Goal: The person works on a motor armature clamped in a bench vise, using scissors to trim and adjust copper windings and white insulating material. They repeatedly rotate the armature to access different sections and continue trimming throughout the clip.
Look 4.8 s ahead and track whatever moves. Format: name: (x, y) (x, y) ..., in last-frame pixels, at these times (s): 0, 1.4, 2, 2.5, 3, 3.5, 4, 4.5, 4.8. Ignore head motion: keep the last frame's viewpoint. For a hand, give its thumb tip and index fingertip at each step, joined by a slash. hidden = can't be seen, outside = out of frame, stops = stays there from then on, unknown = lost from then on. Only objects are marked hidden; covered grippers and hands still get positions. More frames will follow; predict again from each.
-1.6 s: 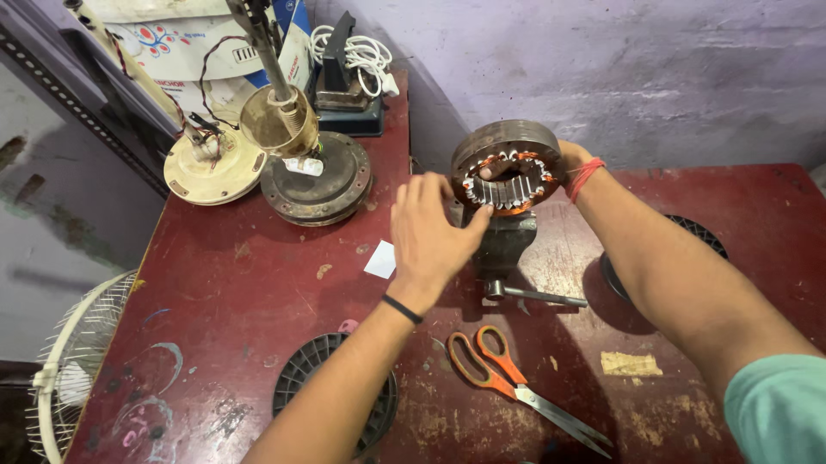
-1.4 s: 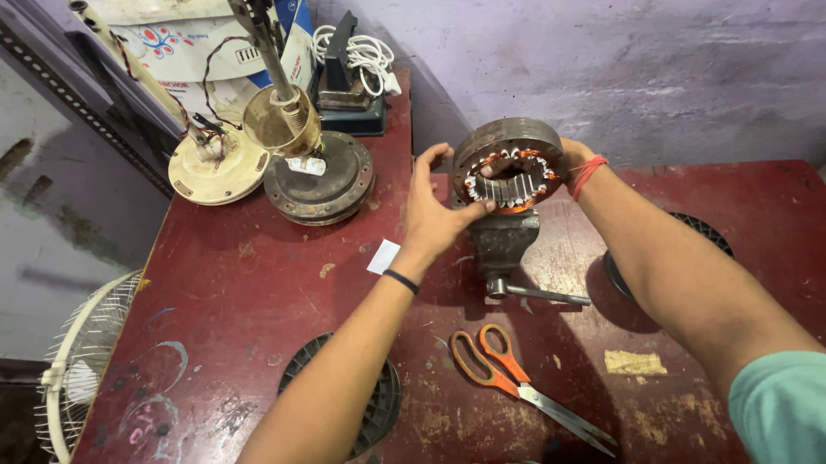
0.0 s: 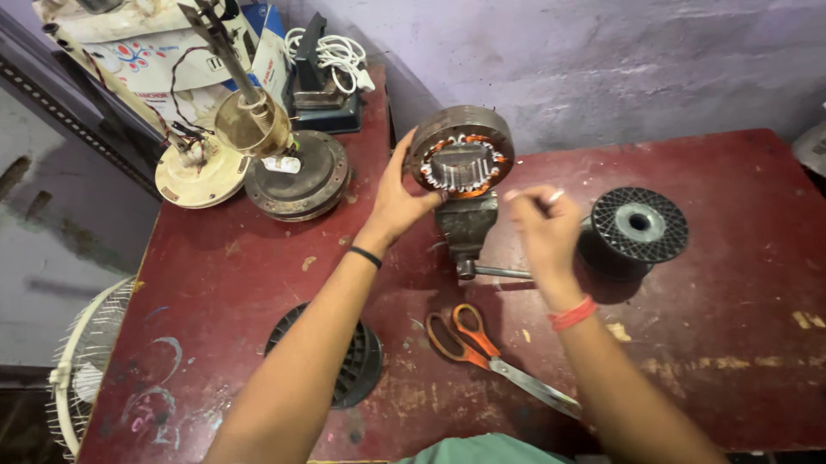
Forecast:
left hand: (444, 194)/(419, 129) (446, 183)/(438, 193) (445, 184)/(437, 193) (442, 184)/(436, 191) (443, 185)/(436, 196) (440, 184)/(434, 195) (440, 186)/(432, 197) (458, 223)/(449, 228) (455, 233)/(447, 238)
right hand: (516, 195)/(516, 201) (457, 155)/(441, 143) (463, 143)/(451, 137) (463, 137)/(452, 133) (463, 136)/(452, 132) (466, 134)/(454, 129) (465, 139)/(453, 135) (462, 139)/(452, 138) (456, 145)/(444, 141)

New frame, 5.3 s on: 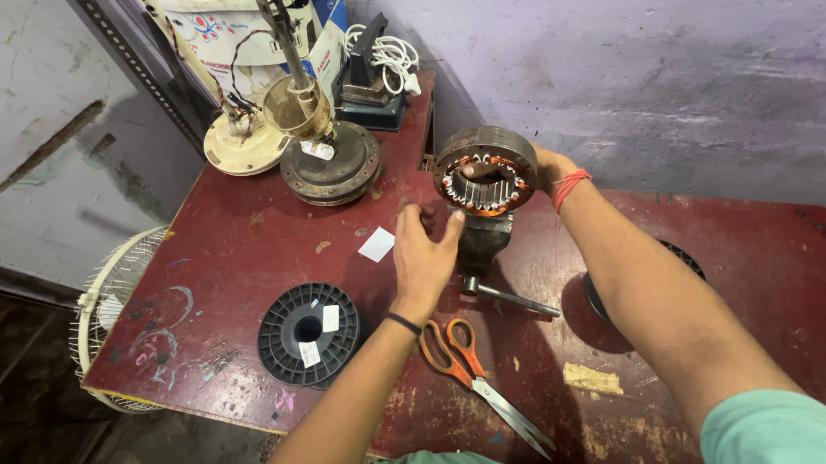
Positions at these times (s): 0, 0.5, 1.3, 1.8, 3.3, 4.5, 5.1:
left hand: (462, 215)/(431, 217) (460, 200)/(443, 205) (459, 200)/(445, 187) (454, 202)/(451, 163) (365, 253)/(272, 173) (398, 292)/(287, 172) (447, 313)/(436, 234)
right hand: (485, 163)/(478, 155) (494, 156)/(486, 152) (488, 166)/(476, 154) (473, 174)/(452, 151) (741, 298)/(621, 210) (550, 325)/(613, 217) (498, 317)/(535, 238)

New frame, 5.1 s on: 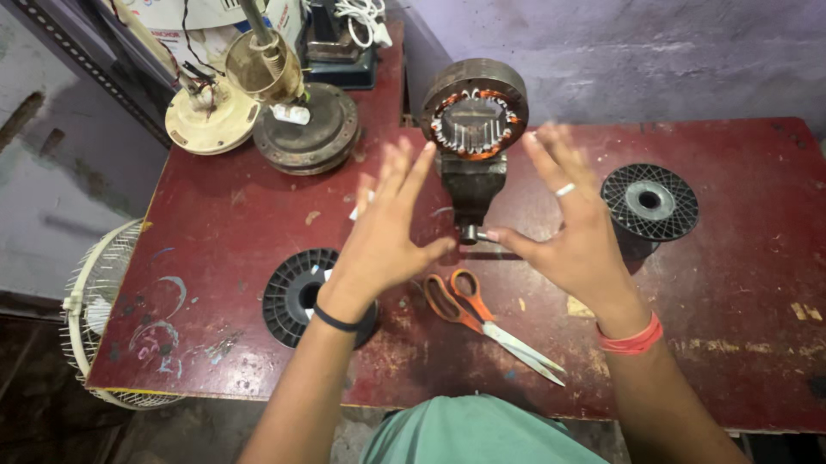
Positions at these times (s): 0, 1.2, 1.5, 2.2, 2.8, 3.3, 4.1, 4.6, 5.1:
left hand: (446, 239)/(426, 158) (442, 140)/(434, 88) (444, 145)/(438, 96) (441, 149)/(441, 96) (444, 150)/(446, 105) (446, 150)/(447, 105) (440, 147)/(445, 108) (436, 150)/(443, 119) (443, 146)/(442, 112)
right hand: (497, 233)/(527, 144) (442, 160)/(456, 103) (464, 134)/(485, 101) (471, 139)/(491, 132) (455, 147)/(461, 115) (456, 149)/(467, 115) (458, 153)/(466, 118) (457, 156)/(467, 110) (455, 149)/(465, 100)

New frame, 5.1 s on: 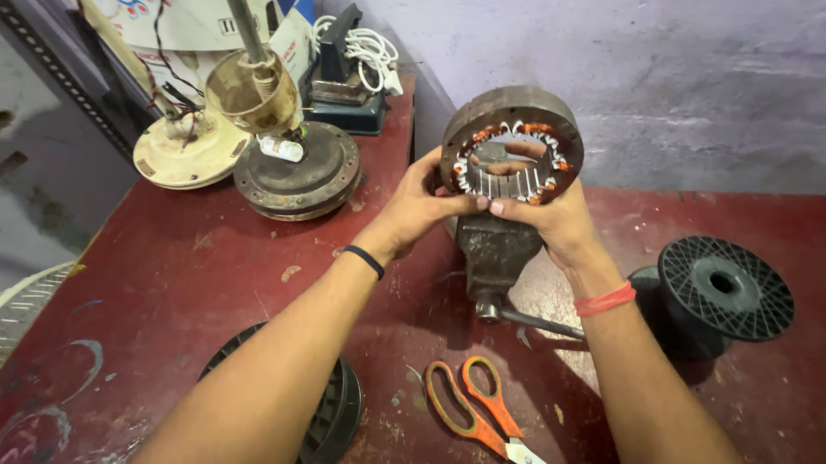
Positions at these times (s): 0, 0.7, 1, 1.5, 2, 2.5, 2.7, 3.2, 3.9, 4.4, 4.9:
left hand: (477, 203)/(476, 160) (476, 202)/(476, 158) (476, 201)/(467, 150) (480, 199)/(465, 154) (481, 190)/(458, 206) (478, 194)/(456, 210) (478, 196)/(456, 212) (481, 204)/(452, 212) (488, 203)/(453, 221) (492, 215)/(491, 209) (495, 212)/(492, 205)
right hand: (495, 208)/(508, 146) (502, 210)/(516, 148) (619, 140)/(564, 115) (499, 138)/(484, 133) (483, 155)/(474, 141) (492, 152)/(477, 145) (506, 148)/(482, 151) (508, 144)/(481, 151) (503, 150)/(482, 151) (501, 156)/(482, 153) (501, 162)/(485, 153)

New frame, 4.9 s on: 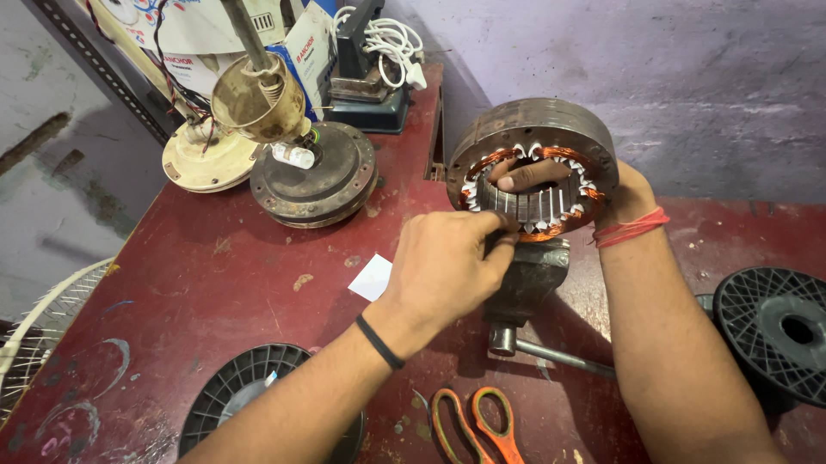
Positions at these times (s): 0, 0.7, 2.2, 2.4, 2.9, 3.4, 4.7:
orange-handled scissors: (493, 451) (493, 451) (493, 451) (493, 451) (493, 451) (493, 451) (772, 403)
left hand: (509, 241)/(507, 232) (495, 243)/(485, 238) (504, 248)/(504, 239) (495, 249)/(491, 242) (495, 252)/(488, 241) (514, 254)/(497, 251) (448, 310)/(440, 287)
right hand: (523, 180)/(505, 169) (521, 190)/(509, 174) (525, 171)/(512, 168) (525, 169)/(512, 167) (541, 158)/(527, 159) (623, 341)/(618, 324) (620, 347)/(652, 361)

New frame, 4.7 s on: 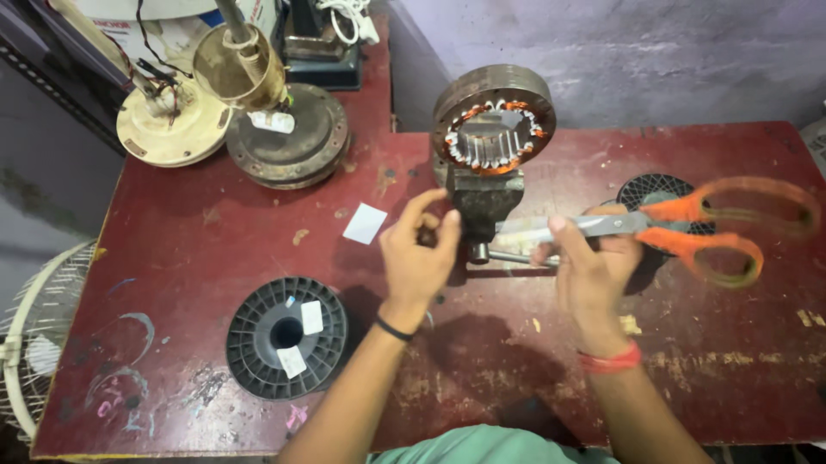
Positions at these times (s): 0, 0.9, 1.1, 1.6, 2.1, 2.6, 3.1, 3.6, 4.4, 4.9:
orange-handled scissors: (639, 224) (589, 218) (591, 212) (599, 216) (605, 251) (579, 253) (547, 311) (516, 314) stops
left hand: (448, 216)/(440, 202) (470, 159)/(468, 167) (469, 159)/(468, 166) (470, 160)/(469, 164) (469, 159)/(468, 164) (470, 163)/(469, 165) (467, 158)/(468, 162) (471, 161)/(470, 163) (468, 163)/(469, 162) (468, 167)/(469, 163)
right hand: (563, 218)/(581, 223) (530, 183)/(539, 181) (529, 180)/(538, 177) (532, 190)/(545, 186) (544, 245)/(552, 240) (536, 281)/(540, 284) (540, 354)/(550, 352) (525, 237)/(532, 237) (480, 152)/(484, 162) (478, 154)/(477, 166)

